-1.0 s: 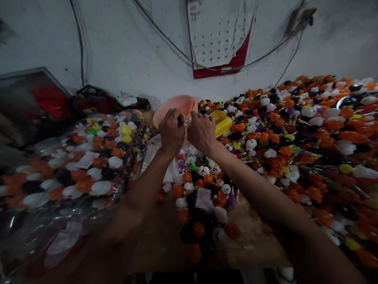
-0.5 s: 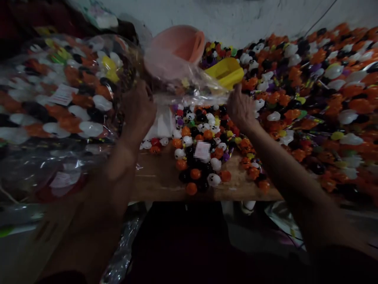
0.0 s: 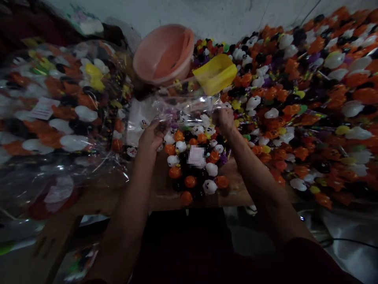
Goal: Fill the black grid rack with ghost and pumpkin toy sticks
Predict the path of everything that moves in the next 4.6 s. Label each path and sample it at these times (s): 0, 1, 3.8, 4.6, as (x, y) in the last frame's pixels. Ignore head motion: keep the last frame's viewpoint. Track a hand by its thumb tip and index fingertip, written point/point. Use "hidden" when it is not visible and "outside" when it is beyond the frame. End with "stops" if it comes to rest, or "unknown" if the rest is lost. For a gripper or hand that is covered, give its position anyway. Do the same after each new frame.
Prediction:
clear plastic bag: (188, 109) (187, 117) (193, 123) (171, 124)
rack filled with ghost and pumpkin toys: (195, 166) (195, 166) (184, 183) (175, 174)
small white paper label: (197, 155) (197, 155) (200, 153) (173, 166)
left hand: (163, 118)/(157, 120) (170, 138)/(169, 136) (200, 143)/(200, 144) (152, 156)/(148, 151)
right hand: (213, 102)/(216, 113) (204, 132)/(200, 136) (193, 157)/(190, 154) (198, 153)/(196, 156)

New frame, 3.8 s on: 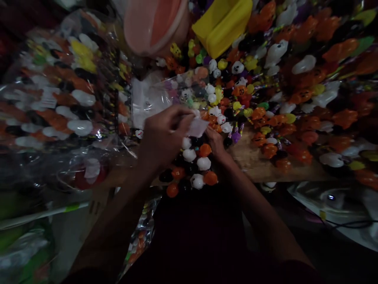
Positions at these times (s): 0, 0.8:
clear plastic bag: (186, 91) (161, 95)
rack filled with ghost and pumpkin toys: (190, 162) (181, 154)
small white paper label: (198, 127) (174, 144)
left hand: (198, 116)/(198, 117) (151, 135)/(148, 130)

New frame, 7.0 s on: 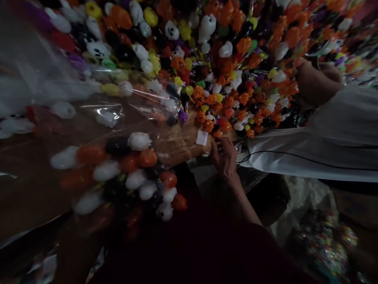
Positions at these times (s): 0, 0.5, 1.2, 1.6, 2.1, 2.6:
clear plastic bag: hidden (126, 114) (101, 137) (106, 134) (109, 128) (117, 128)
rack filled with ghost and pumpkin toys: hidden (135, 178) (119, 188) (122, 182) (125, 178) (131, 176)
small white paper label: (202, 138) (199, 148) (120, 214) (140, 220) (149, 217) (143, 213)
right hand: (211, 143)/(209, 137) (201, 157)/(196, 152) (128, 206)/(121, 202) (141, 190)/(136, 184) (151, 178)/(142, 177) (180, 174)/(176, 168)

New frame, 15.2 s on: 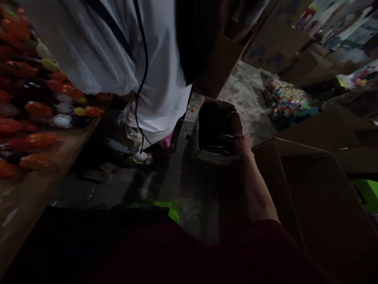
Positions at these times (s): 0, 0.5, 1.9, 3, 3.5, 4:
empty black grid rack: (227, 144) (56, 214) outside outside stops
right hand: (235, 139)/(233, 137) (94, 207)/(107, 195) outside outside outside outside

